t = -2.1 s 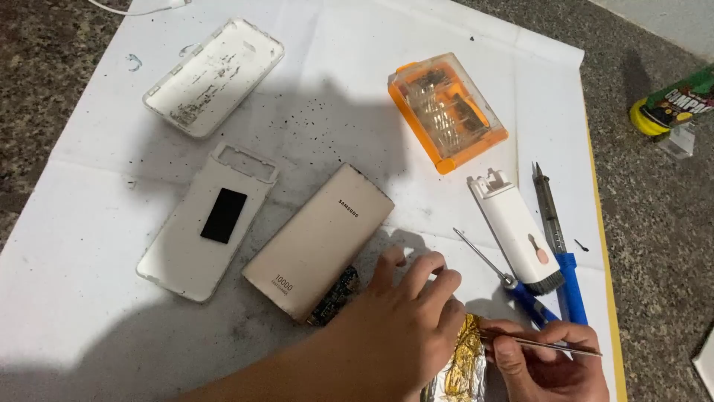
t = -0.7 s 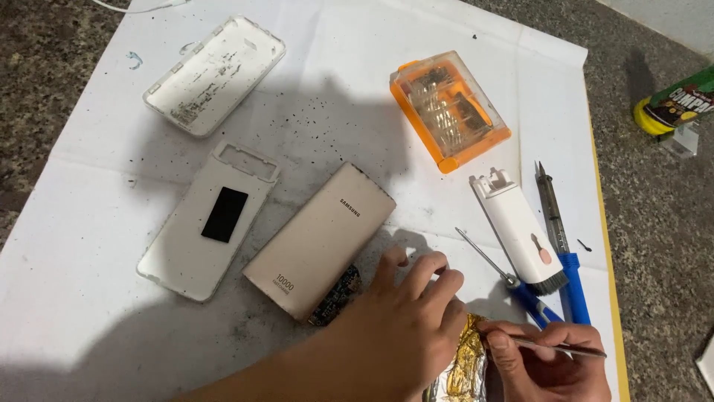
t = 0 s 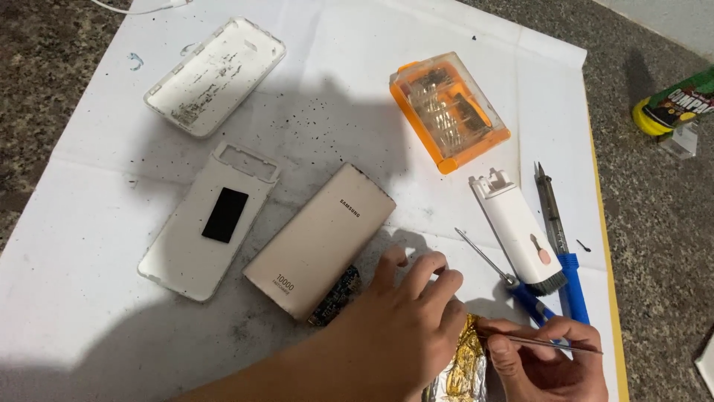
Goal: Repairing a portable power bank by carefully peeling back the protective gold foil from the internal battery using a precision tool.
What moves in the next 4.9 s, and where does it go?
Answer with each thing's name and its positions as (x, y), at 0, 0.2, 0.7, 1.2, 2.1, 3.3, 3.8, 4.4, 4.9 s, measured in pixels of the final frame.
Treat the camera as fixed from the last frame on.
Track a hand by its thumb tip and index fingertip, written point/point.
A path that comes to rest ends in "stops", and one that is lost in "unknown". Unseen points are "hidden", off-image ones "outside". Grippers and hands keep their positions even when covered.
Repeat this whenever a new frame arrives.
left hand: (449, 331)/(429, 331) (453, 335)/(432, 326) (466, 347)/(434, 325) (448, 324)/(431, 329) (480, 382)/(433, 328) (447, 323)/(428, 329) (450, 324)/(435, 319) (445, 325)/(433, 326) (442, 325)/(429, 329)
right hand: (493, 333)/(536, 332) (492, 332)/(536, 333) (495, 335)/(541, 341) (499, 331)/(549, 342) (491, 337)/(541, 343) (488, 333)/(536, 337) (488, 335)/(543, 338) (530, 332)/(550, 339) (512, 330)/(532, 339)

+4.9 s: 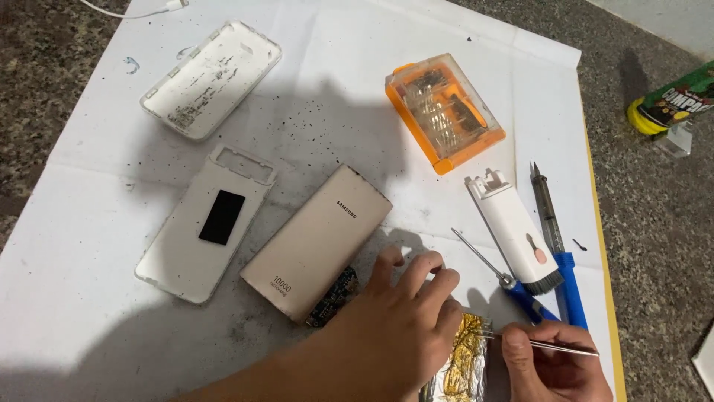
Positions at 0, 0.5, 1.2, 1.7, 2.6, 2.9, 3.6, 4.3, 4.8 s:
metal precision tweezers: (535, 344) (525, 347) (522, 347) (517, 364) (527, 366) (525, 362) (528, 361) (526, 362) (530, 353)
left hand: (438, 324)/(425, 329) (464, 357)/(434, 322) (442, 331)/(425, 330) (443, 331)/(429, 330) (428, 351)/(433, 318) (431, 358)/(432, 322) (424, 361)/(429, 326) (425, 352)/(429, 327) (430, 341)/(431, 324)
right hand: (509, 329)/(529, 338) (499, 332)/(516, 340) (498, 330)/(513, 341) (487, 347)/(505, 360) (503, 350)/(526, 361) (498, 345)/(524, 357) (498, 343)/(518, 358) (499, 342)/(517, 356) (506, 339)/(512, 349)

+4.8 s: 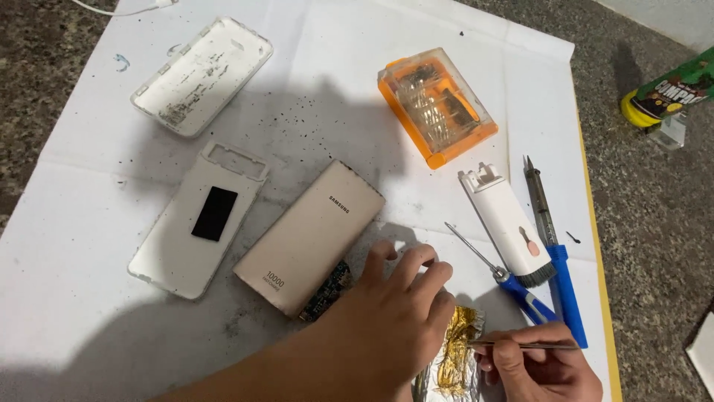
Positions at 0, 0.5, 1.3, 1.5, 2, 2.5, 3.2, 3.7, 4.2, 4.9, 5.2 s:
left hand: (422, 334)/(423, 317) (421, 334)/(435, 308) (426, 322)/(427, 314) (413, 360)/(420, 319) (430, 322)/(427, 315) (413, 351)/(424, 316) (440, 344)/(424, 318) (417, 351)/(421, 320) (434, 313)/(425, 317) (426, 324)/(419, 322) (430, 348)/(418, 325)
right hand: (498, 331)/(504, 341) (482, 326)/(498, 337) (492, 340)/(509, 332) (493, 337)/(497, 335) (486, 331)/(491, 335) (501, 336)/(501, 328) (494, 321)/(493, 321) (491, 326)/(486, 328) (495, 328)/(491, 324) (489, 327)/(489, 325) (487, 328)/(488, 324)

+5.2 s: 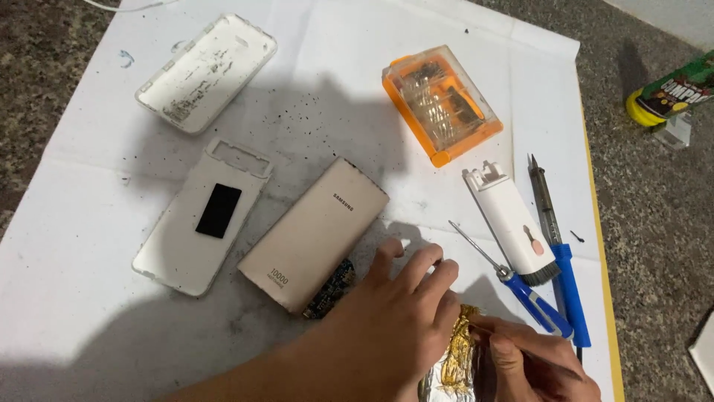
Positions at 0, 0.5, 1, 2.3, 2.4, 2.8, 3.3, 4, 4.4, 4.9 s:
metal precision tweezers: (524, 353) (532, 341) (534, 342) (542, 343) (545, 343) (542, 343) (544, 343) (535, 345) (531, 342) (530, 340)
left hand: (435, 347)/(422, 324) (435, 332)/(421, 329) (432, 336)/(427, 322) (433, 332)/(426, 321) (440, 328)/(430, 314) (450, 306)/(426, 322) (434, 326)/(423, 322) (435, 303)/(425, 319) (435, 334)/(430, 320) (447, 335)/(424, 329)
right hand: (492, 327)/(492, 323) (502, 322)/(502, 315) (504, 323)/(502, 320) (514, 323)/(513, 323) (518, 317)/(515, 318) (515, 323)/(511, 327) (520, 325)/(511, 332) (509, 324)/(501, 331) (502, 323)/(496, 327) (505, 325)/(495, 329)

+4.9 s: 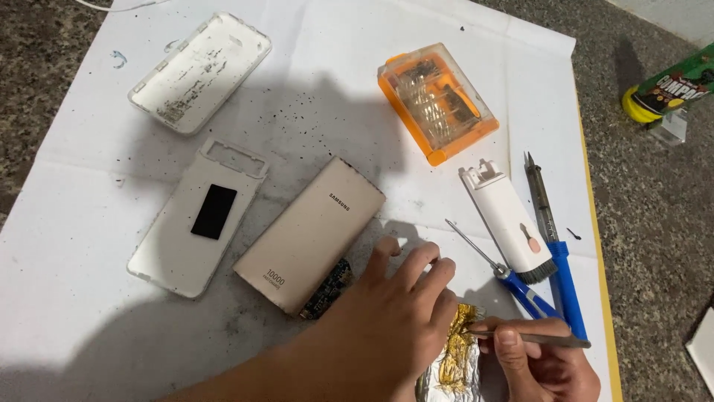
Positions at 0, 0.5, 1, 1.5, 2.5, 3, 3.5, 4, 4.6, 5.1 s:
metal precision tweezers: (527, 337) (529, 342) (528, 344) (529, 353) (527, 357) (530, 357) (535, 355) (532, 349) stops
left hand: (443, 333)/(420, 327) (436, 306)/(424, 320) (445, 353)/(419, 324) (434, 321)/(422, 319) (433, 321)/(418, 325) (458, 364)/(422, 317) (438, 302)/(426, 315) (434, 321)/(425, 315) (437, 322)/(418, 325) (433, 333)/(419, 323)
right hand: (501, 322)/(492, 326) (504, 325)/(495, 330) (498, 330)/(501, 327) (495, 344)/(496, 337) (489, 339)/(488, 342) (490, 341)/(496, 344) (499, 340)/(506, 344) (497, 342)/(508, 336) (487, 343)/(500, 341) (481, 332)/(501, 340)

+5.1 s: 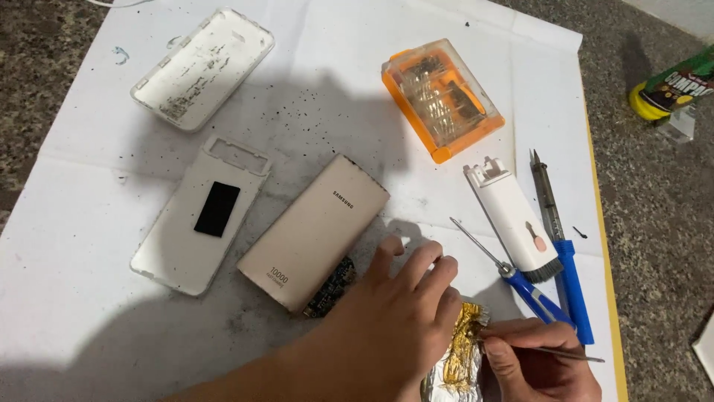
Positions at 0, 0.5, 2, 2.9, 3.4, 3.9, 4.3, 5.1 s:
left hand: (438, 333)/(424, 322) (439, 322)/(422, 322) (451, 336)/(416, 330) (444, 325)/(419, 326) (457, 341)/(418, 331) (460, 343)/(416, 330) (444, 334)/(421, 328) (444, 315)/(420, 325)
right hand: (487, 332)/(507, 340) (498, 341)/(520, 344) (490, 340)/(512, 355) (483, 341)/(503, 346) (486, 344)/(509, 350) (481, 342)/(504, 343) (478, 340)/(501, 349) (491, 346)/(516, 348)

